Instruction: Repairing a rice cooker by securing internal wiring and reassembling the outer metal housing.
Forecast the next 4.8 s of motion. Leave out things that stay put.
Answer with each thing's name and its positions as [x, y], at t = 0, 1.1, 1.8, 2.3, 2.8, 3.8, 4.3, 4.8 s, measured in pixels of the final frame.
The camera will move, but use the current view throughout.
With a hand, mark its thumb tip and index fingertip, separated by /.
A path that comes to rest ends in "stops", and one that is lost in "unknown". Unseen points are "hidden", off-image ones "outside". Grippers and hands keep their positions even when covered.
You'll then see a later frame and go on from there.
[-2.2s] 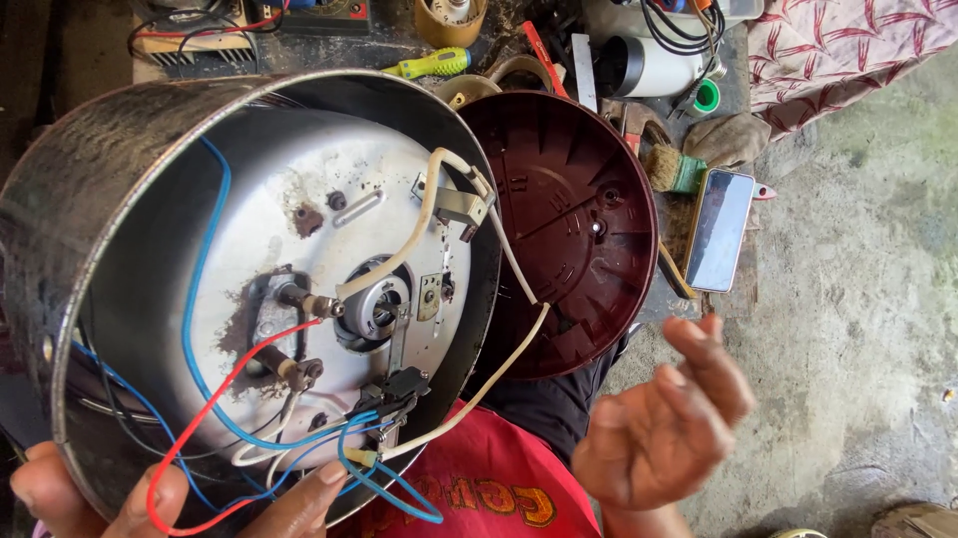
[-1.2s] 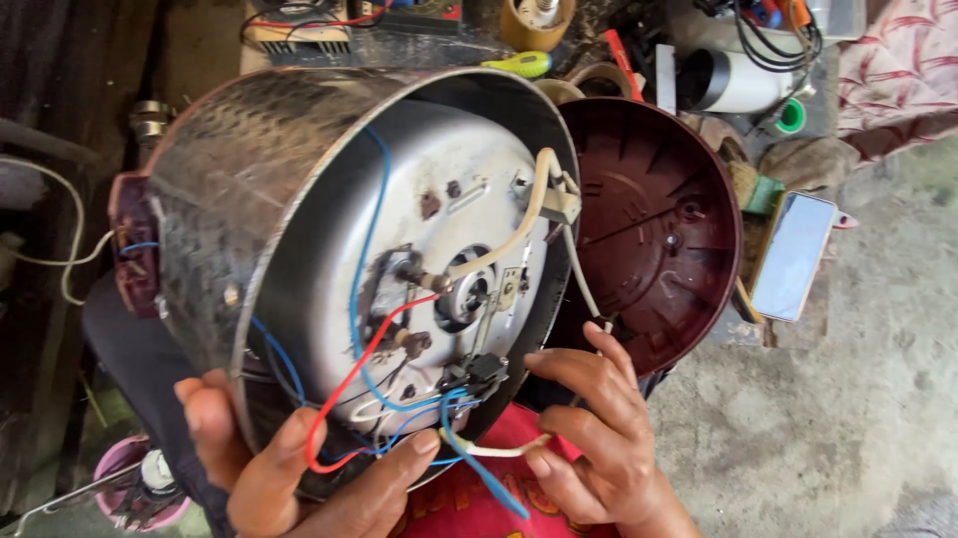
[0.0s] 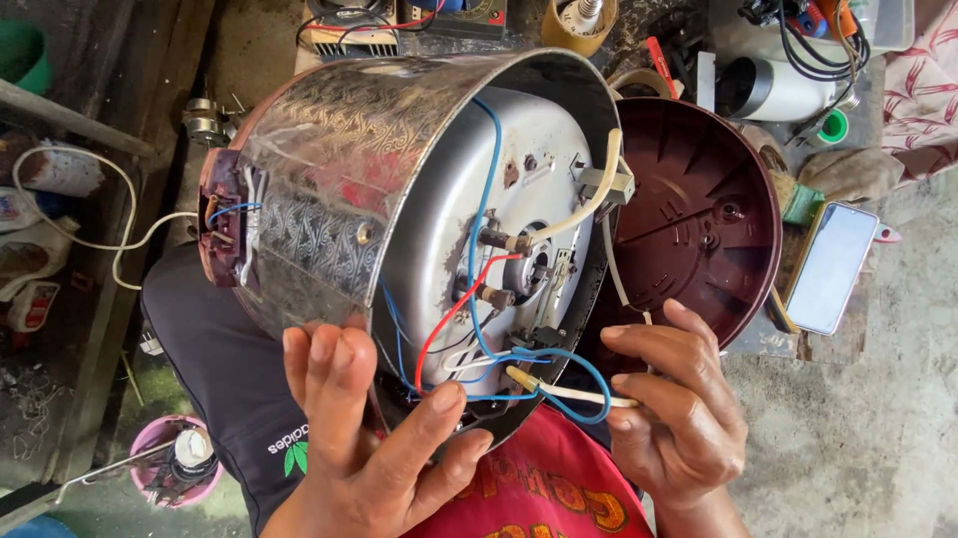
left hand: [475, 445]/[455, 399] [414, 480]/[355, 486] [398, 514]/[417, 479] [419, 498]/[432, 458] [424, 466]/[451, 468] [421, 467]/[454, 425] [407, 451]/[456, 405] [441, 429]/[446, 410]
right hand: [619, 418]/[620, 386] [580, 422]/[579, 387] [600, 450]/[595, 413] [607, 441]/[603, 408] [606, 439]/[603, 409] [588, 439]/[585, 410] [593, 429]/[580, 401] [605, 420]/[595, 391]

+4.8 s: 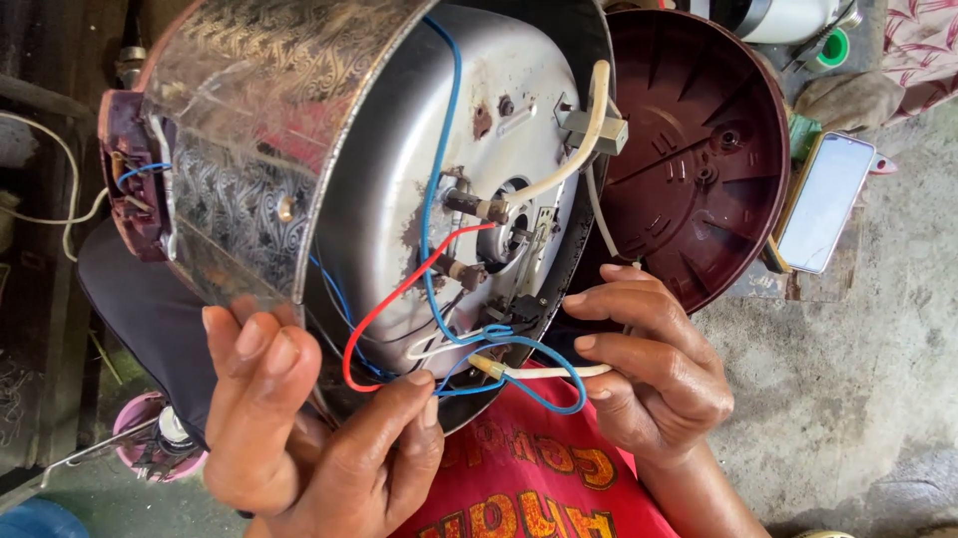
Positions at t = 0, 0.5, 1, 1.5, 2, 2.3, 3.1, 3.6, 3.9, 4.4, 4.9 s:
rice cooker body with patterned steel housing: [359, 179] [357, 177] [345, 175] [316, 155] [332, 166] [360, 169] [368, 132] [340, 108] [374, 120] [420, 127] [410, 135]
maroon plastic base cover: [689, 164] [689, 164] [689, 164] [689, 164] [689, 164] [676, 173] [762, 61] [667, 18] [660, 43] [694, 62] [680, 60]
left hand: [414, 405]/[421, 382] [423, 414]/[426, 378] [433, 389]/[437, 349] [429, 339]/[435, 307] [399, 357]/[407, 321] [424, 369]/[415, 335] [323, 261]/[335, 245] [224, 199]/[232, 192] [293, 202]/[303, 197] [360, 211]/[362, 207] [379, 249]/[374, 232]
right hand: [599, 383]/[587, 350] [618, 342]/[611, 311] [600, 284]/[584, 265] [604, 257]/[597, 227] [678, 280]/[774, 214] [667, 263]/[723, 204] [794, 165]/[922, 146] [691, 84]/[795, 58] [685, 91]/[774, 63] [705, 114]/[789, 90] [684, 127]/[753, 98]

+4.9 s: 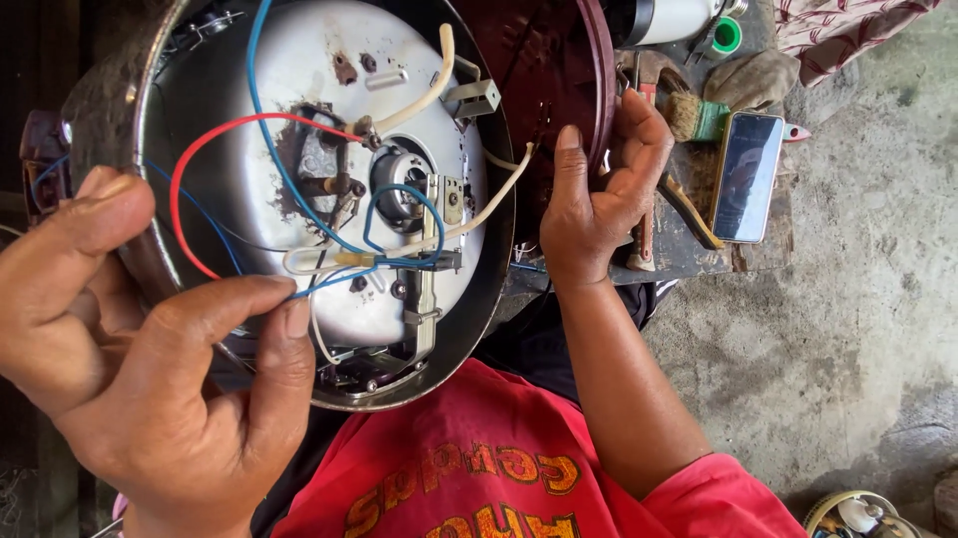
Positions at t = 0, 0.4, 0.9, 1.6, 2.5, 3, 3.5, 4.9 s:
rice cooker body with patterned steel housing: [292, 194] [293, 192] [286, 210] [287, 207] [286, 251] [249, 216] [287, 196] [325, 223]
maroon plastic base cover: [546, 82] [554, 93] [554, 92] [547, 98] [508, 55] outside outside outside
left hand: [277, 297]/[278, 282] [323, 284]/[329, 266] [219, 340]/[141, 215] [139, 342]/[65, 252] [112, 367]/[52, 271] [28, 339]/outside [102, 222]/[38, 176] [195, 273]/[63, 154]
right hand: [576, 136]/[629, 102] [579, 144]/[627, 103] [583, 151]/[634, 106] [581, 151]/[631, 103] [549, 198]/[588, 142] [631, 65]/[713, 17] outside [568, 138]/[603, 66]

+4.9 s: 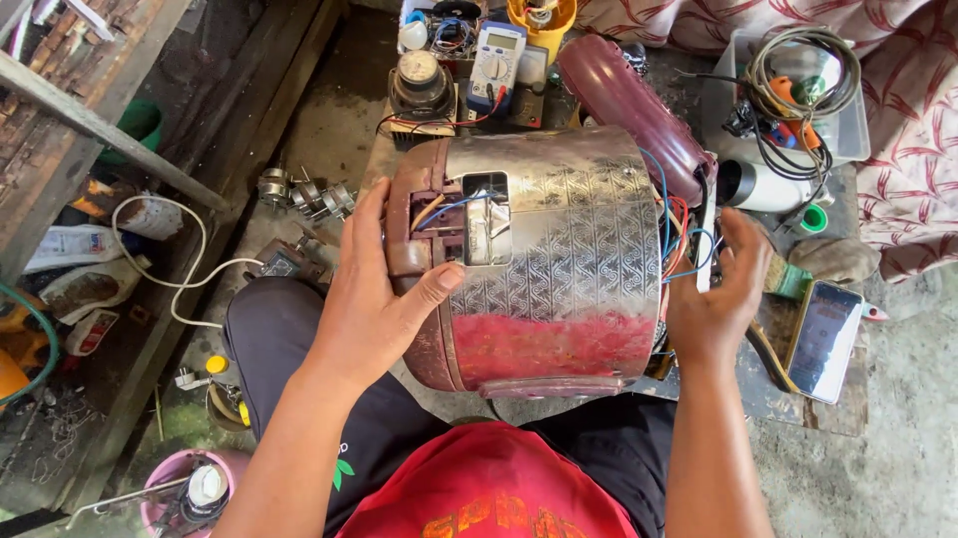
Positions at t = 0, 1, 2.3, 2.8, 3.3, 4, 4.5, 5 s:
rice cooker body with patterned steel housing: [524, 262] [526, 243] [531, 219] stops
left hand: [454, 266]/[383, 180] [453, 280]/[384, 181] [470, 237]/[397, 139] [477, 236]/[402, 139] [474, 238]/[401, 139] [480, 248]/[406, 146] [481, 275]/[407, 171] [479, 258]/[405, 155]
right hand: [684, 257]/[725, 214] [660, 333]/[645, 344] [661, 255]/[646, 270] [664, 253]/[649, 268] [673, 261]/[659, 273] [673, 266]/[659, 277] [675, 291]/[661, 309] [682, 273]/[670, 300]

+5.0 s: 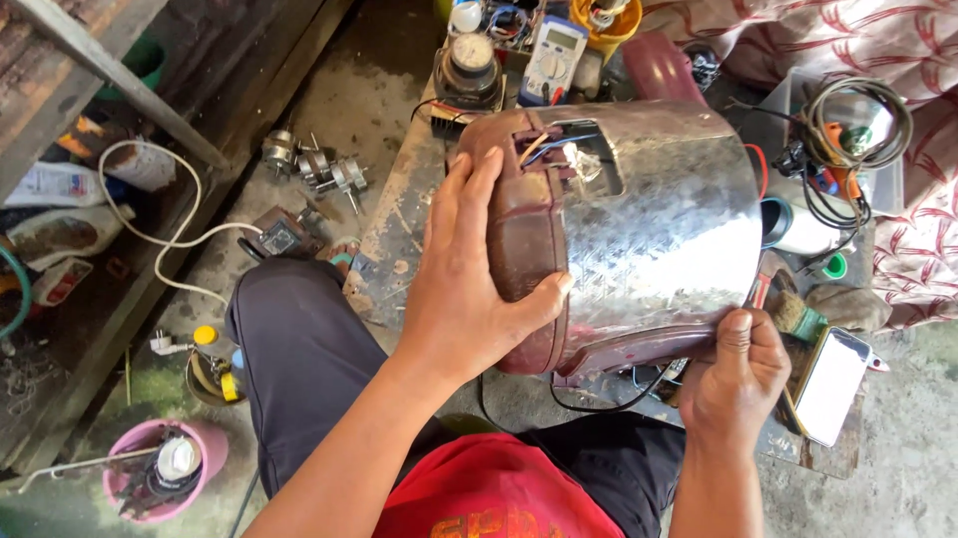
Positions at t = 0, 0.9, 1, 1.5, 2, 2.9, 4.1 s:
rice cooker body with patterned steel housing: [606, 239] [611, 232] [612, 232] [601, 229] [599, 238] [602, 232] [579, 202]
left hand: [562, 277]/[498, 153] [555, 293]/[492, 166] [552, 298]/[490, 171] [566, 290]/[502, 175] [576, 355]/[488, 256] [563, 337]/[480, 237] [513, 217]/[454, 153]
right hand: [742, 312]/[724, 337] [743, 326]/[724, 338] [741, 330]/[721, 344] [724, 347]/[706, 353] [714, 351]/[696, 354] [695, 346]/[691, 333] [698, 232]/[678, 261]

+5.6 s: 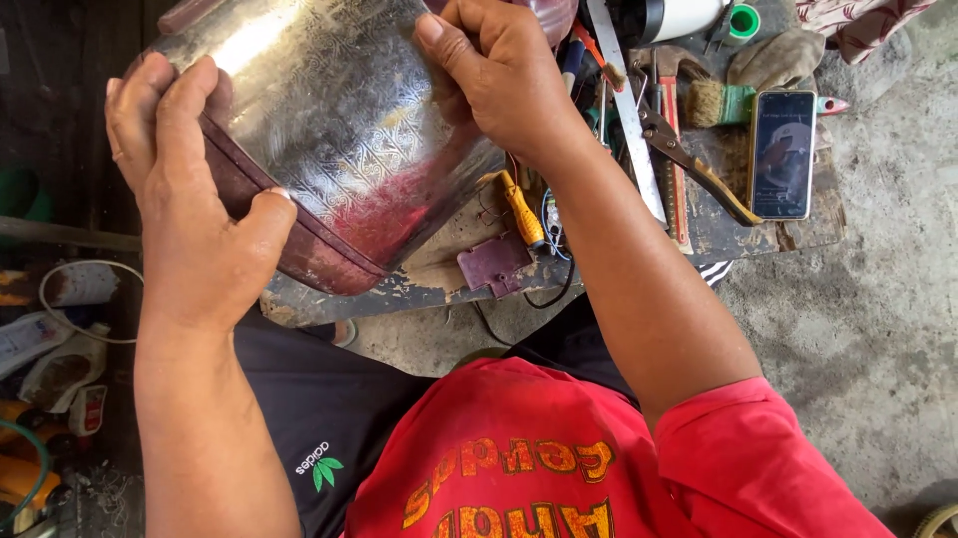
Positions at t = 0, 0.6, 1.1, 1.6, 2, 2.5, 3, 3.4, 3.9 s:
rice cooker body with patterned steel housing: [322, 127] [306, 123] [318, 112] [332, 112] [324, 117] [310, 118] [307, 122] [296, 118] [314, 128]
yellow-handled screwdriver: [519, 208] [519, 208] [519, 208] [519, 208] [520, 199] [541, 193] [587, 236] [582, 232] [584, 192]
right hand: [423, 24]/[444, 69] [545, 136]/[542, 132] [527, 230]/[540, 224] [532, 234]/[541, 226] [518, 226]/[546, 209] [545, 209]/[565, 202] [594, 250]/[610, 247] [596, 247]/[606, 245] [585, 202]/[605, 198]

